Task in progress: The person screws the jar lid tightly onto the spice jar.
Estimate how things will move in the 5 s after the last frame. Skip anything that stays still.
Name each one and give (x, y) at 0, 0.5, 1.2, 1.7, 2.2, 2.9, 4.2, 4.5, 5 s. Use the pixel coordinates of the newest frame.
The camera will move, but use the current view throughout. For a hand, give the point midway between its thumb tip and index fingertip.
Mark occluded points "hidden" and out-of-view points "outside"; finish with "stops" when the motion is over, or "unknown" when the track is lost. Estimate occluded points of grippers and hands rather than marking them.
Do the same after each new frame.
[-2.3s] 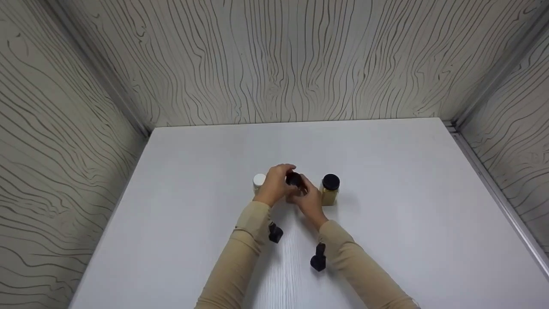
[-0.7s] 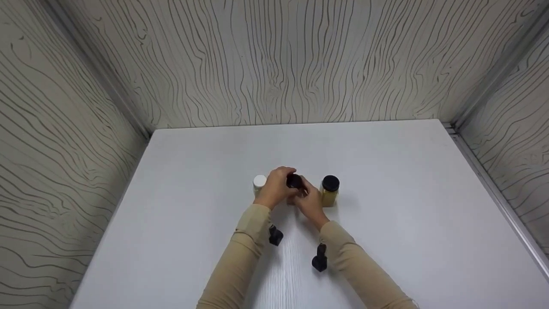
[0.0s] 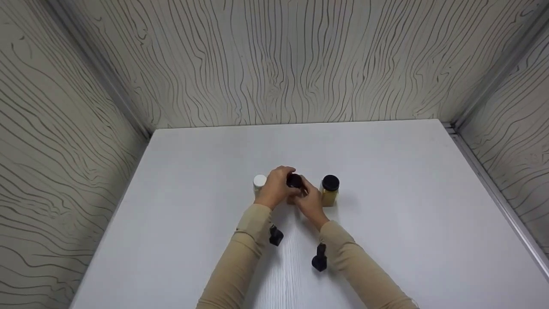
left hand: (304, 187) (304, 188) (303, 188) (303, 189) (304, 188) (305, 187) (296, 191) (293, 196) (285, 206)

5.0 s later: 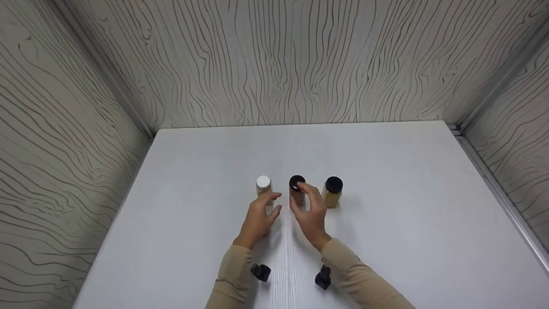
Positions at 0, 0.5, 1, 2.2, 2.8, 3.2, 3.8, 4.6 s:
left hand: (288, 208) (282, 217) (273, 222) (270, 230) stops
right hand: (301, 197) (288, 200) (277, 201) (273, 194) (270, 191) stops

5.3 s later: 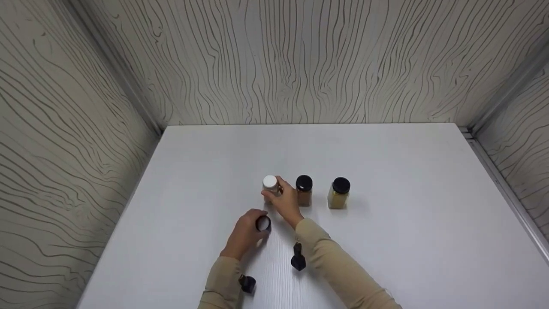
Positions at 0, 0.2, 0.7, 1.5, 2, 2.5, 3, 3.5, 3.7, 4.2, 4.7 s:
black jar lid with white lining: (263, 223) (263, 222) (263, 219) (262, 218) (263, 220) (261, 218) (259, 219) (259, 215) stops
left hand: (274, 230) (275, 227) (274, 224) (275, 224) (275, 224) (273, 224) (271, 225) (270, 222) stops

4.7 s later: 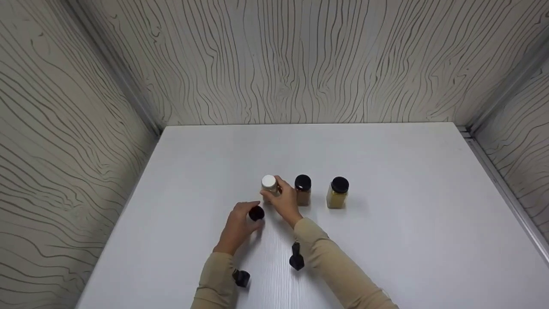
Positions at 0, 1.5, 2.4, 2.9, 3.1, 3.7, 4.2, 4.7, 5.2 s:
black jar lid with white lining: (256, 213) (252, 201) (250, 188) (256, 182) (257, 180) (261, 180) (265, 179) stops
left hand: (266, 219) (261, 207) (260, 195) (265, 189) (266, 187) (269, 187) (273, 186) stops

